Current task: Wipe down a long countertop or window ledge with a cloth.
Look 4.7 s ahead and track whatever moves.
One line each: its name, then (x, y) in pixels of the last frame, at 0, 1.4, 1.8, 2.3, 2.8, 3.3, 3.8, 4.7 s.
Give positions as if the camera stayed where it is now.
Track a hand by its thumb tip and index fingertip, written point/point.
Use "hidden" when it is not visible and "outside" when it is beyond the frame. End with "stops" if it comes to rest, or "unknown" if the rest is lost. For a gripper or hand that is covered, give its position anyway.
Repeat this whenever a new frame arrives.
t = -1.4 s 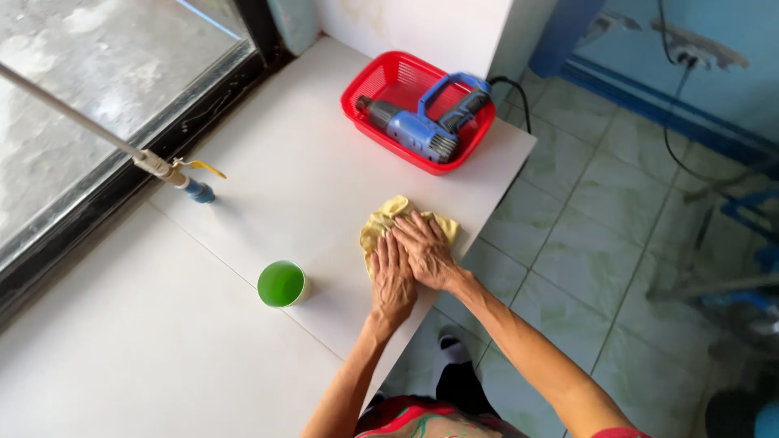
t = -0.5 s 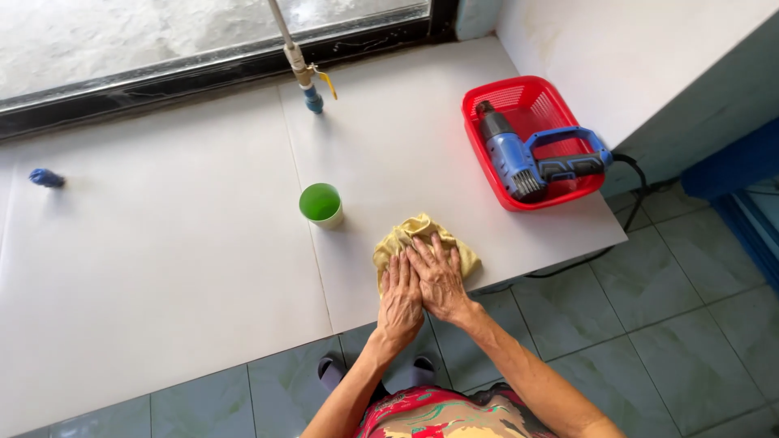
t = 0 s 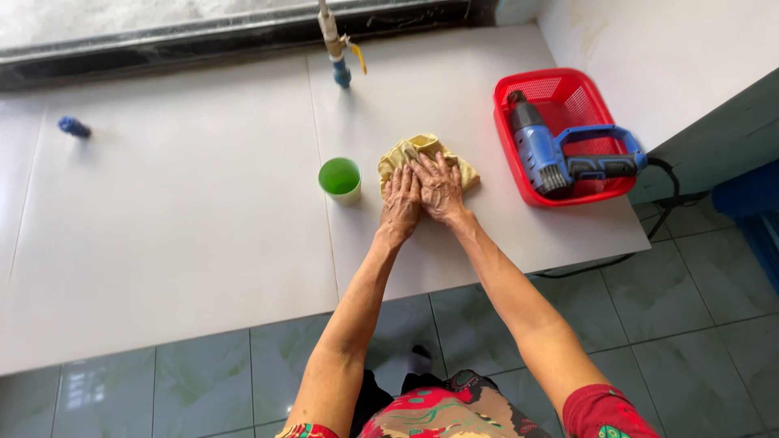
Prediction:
yellow cloth: (425, 170) (354, 272) (358, 230) (347, 245) (366, 222) (387, 202) (380, 179) (353, 129)
green plastic cup: (341, 180) (341, 180) (341, 180) (344, 191) (408, 167) (492, 153) (490, 140) (490, 140)
left hand: (415, 202)/(413, 174) (338, 306)/(343, 270) (351, 261)/(354, 227) (374, 264)/(359, 227) (389, 241)/(373, 207) (401, 219)/(388, 185) (395, 199)/(382, 170) (367, 146)/(360, 123)
right hand: (419, 183)/(413, 161) (360, 298)/(351, 271) (367, 244)/(361, 228) (332, 221)/(376, 181) (390, 183)/(435, 165) (468, 169)/(508, 156) (396, 189)/(392, 164) (371, 142)/(363, 128)

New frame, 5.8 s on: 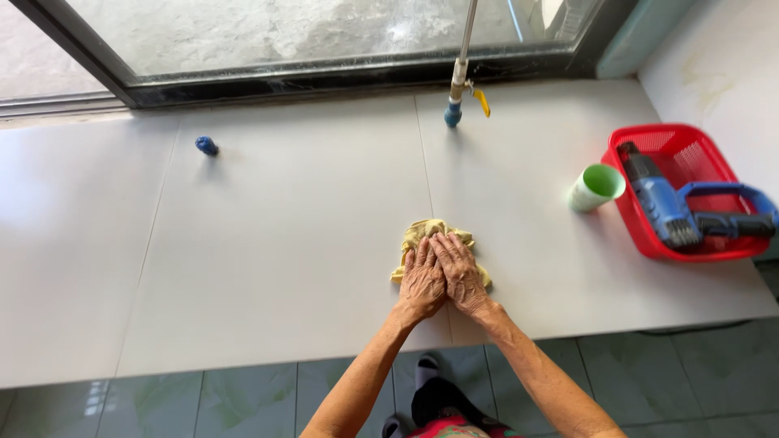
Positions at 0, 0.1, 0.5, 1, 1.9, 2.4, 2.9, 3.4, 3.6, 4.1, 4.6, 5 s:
yellow cloth: (438, 252) (436, 244) (425, 207) (409, 165) (398, 92) (302, 98) (407, 101) (421, 114) (414, 141) (414, 248) (455, 284) (449, 261)
left hand: (448, 280)/(441, 242) (445, 269)/(438, 234) (440, 232)/(429, 199) (421, 189)/(418, 160) (400, 115)/(399, 97) (313, 123)/(305, 98) (423, 120)/(421, 96) (434, 130)/(436, 112) (427, 159)/(428, 140) (428, 277)/(431, 244) (418, 249)/(426, 237) (403, 224)/(405, 213)
right hand: (443, 264)/(434, 238) (441, 255)/(433, 230) (436, 212)/(424, 193) (421, 170)/(415, 155) (399, 96)/(395, 86) (302, 103)/(296, 92) (422, 104)/(417, 91) (440, 126)/(433, 107) (434, 154)/(426, 135) (450, 260)/(434, 242) (497, 242)/(482, 246) (503, 235)/(499, 227)

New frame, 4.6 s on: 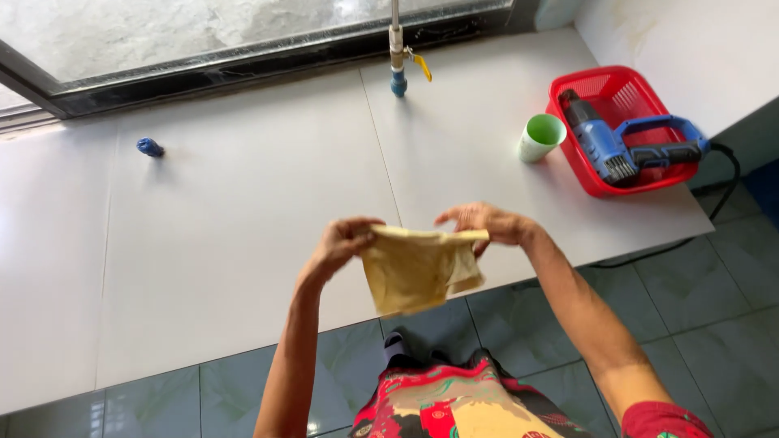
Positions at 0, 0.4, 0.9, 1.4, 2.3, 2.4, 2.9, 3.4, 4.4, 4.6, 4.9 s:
yellow cloth: (417, 265) (409, 242) (408, 237) (423, 147) (453, 215) (453, 216) (447, 148) (441, 101) (568, 81) (565, 86) (516, 93)
left hand: (375, 236)/(382, 222) (359, 212)/(360, 200) (412, 263)/(409, 231) (428, 169)/(423, 142) (443, 246)/(455, 218) (446, 248)/(456, 219) (450, 169)/(451, 145) (448, 117)/(441, 92) (567, 97)/(580, 86) (556, 104)/(575, 94) (510, 112)/(526, 111)
right hand: (453, 217)/(439, 223) (458, 209)/(453, 201) (422, 264)/(423, 235) (432, 170)/(431, 142) (470, 248)/(464, 224) (466, 251)/(464, 223) (457, 161)/(460, 143) (444, 109)/(443, 92) (577, 102)/(579, 104) (566, 112)/(568, 110) (524, 121)/(519, 116)

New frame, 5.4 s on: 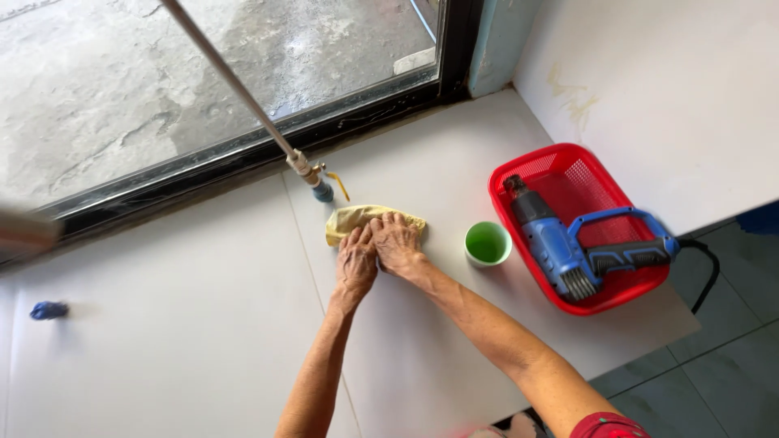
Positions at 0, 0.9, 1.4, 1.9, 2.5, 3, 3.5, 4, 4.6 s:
yellow cloth: (372, 227) (417, 327) (406, 297) (555, 351) (634, 316) (454, 373) (392, 425) (448, 409) (536, 358)
left hand: (371, 249)/(376, 225) (426, 368)/(432, 331) (426, 325)/(424, 292) (555, 397)/(581, 360) (623, 356)/(645, 327) (436, 428)/(462, 391) outside outside/(467, 421) (525, 409)/(555, 370)
right hand: (383, 248)/(379, 226) (436, 356)/(435, 322) (431, 308)/(425, 285) (586, 375)/(579, 348) (635, 331)/(643, 310) (460, 383)/(463, 359) outside/(416, 437) (438, 430)/(482, 422) (540, 380)/(572, 367)

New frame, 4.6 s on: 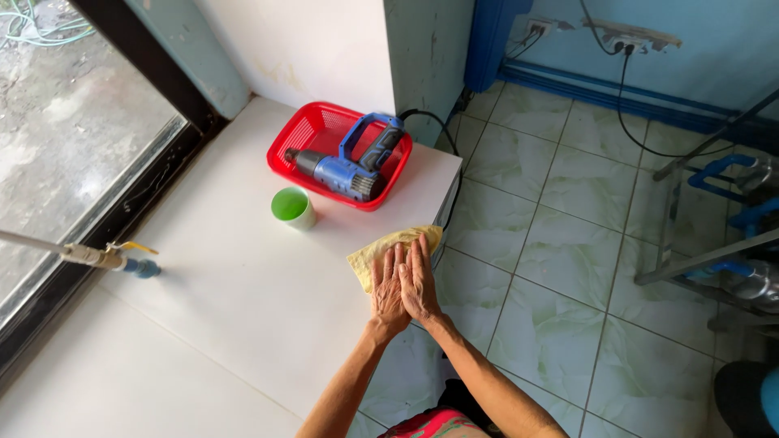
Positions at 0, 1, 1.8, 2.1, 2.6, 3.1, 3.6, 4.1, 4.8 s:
yellow cloth: (393, 254) (428, 179) (395, 269) (377, 312) (418, 231) (441, 175) (409, 248) (384, 320) (421, 256)
left hand: (416, 294)/(409, 251) (451, 213)/(443, 171) (400, 305)/(412, 273) (386, 347)/(395, 324) (424, 265)/(434, 241) (452, 208)/(457, 195) (419, 285)/(422, 270) (381, 371)/(380, 357) (414, 297)/(423, 273)
right hand: (403, 265)/(416, 240) (430, 186)/(444, 165) (409, 282)/(408, 266) (398, 327)/(389, 314) (439, 241)/(422, 233) (463, 184)/(441, 178) (430, 269)/(412, 262) (397, 352)/(380, 342) (440, 267)/(418, 256)

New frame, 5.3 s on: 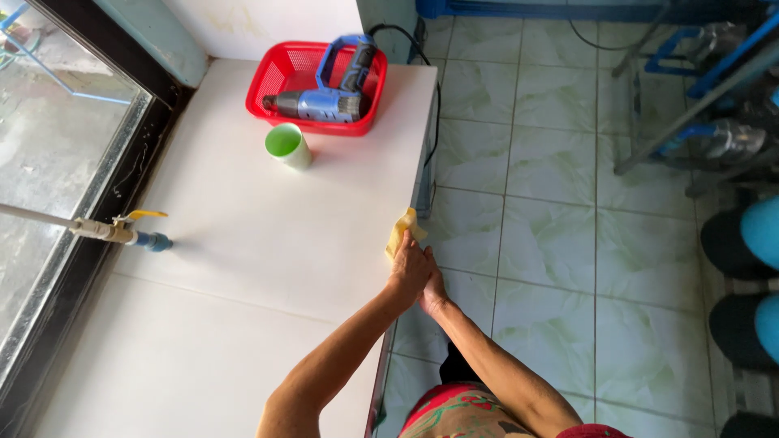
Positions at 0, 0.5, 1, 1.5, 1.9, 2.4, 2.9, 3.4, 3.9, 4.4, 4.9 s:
yellow cloth: (405, 232) (379, 360) (387, 331) (403, 253) (390, 291) (347, 352) (366, 264) (385, 195) (400, 149) (411, 111) (417, 102)
left hand: (414, 280)/(415, 257) (381, 427)/(381, 403) (394, 378)/(392, 352) (408, 293)/(408, 270) (392, 352)/(397, 322) (358, 399)/(359, 368) (383, 305)/(380, 270) (408, 228)/(399, 194) (411, 181)/(407, 148) (425, 143)/(416, 109) (427, 138)/(414, 109)
right hand: (431, 248)/(406, 246) (402, 383)/(382, 376) (407, 337)/(386, 331) (423, 257)/(401, 252) (413, 311)/(393, 307) (358, 370)/(363, 337) (378, 273)/(384, 247) (395, 200)/(401, 178) (401, 155)/(403, 133) (406, 120)/(398, 110) (409, 112)/(397, 97)

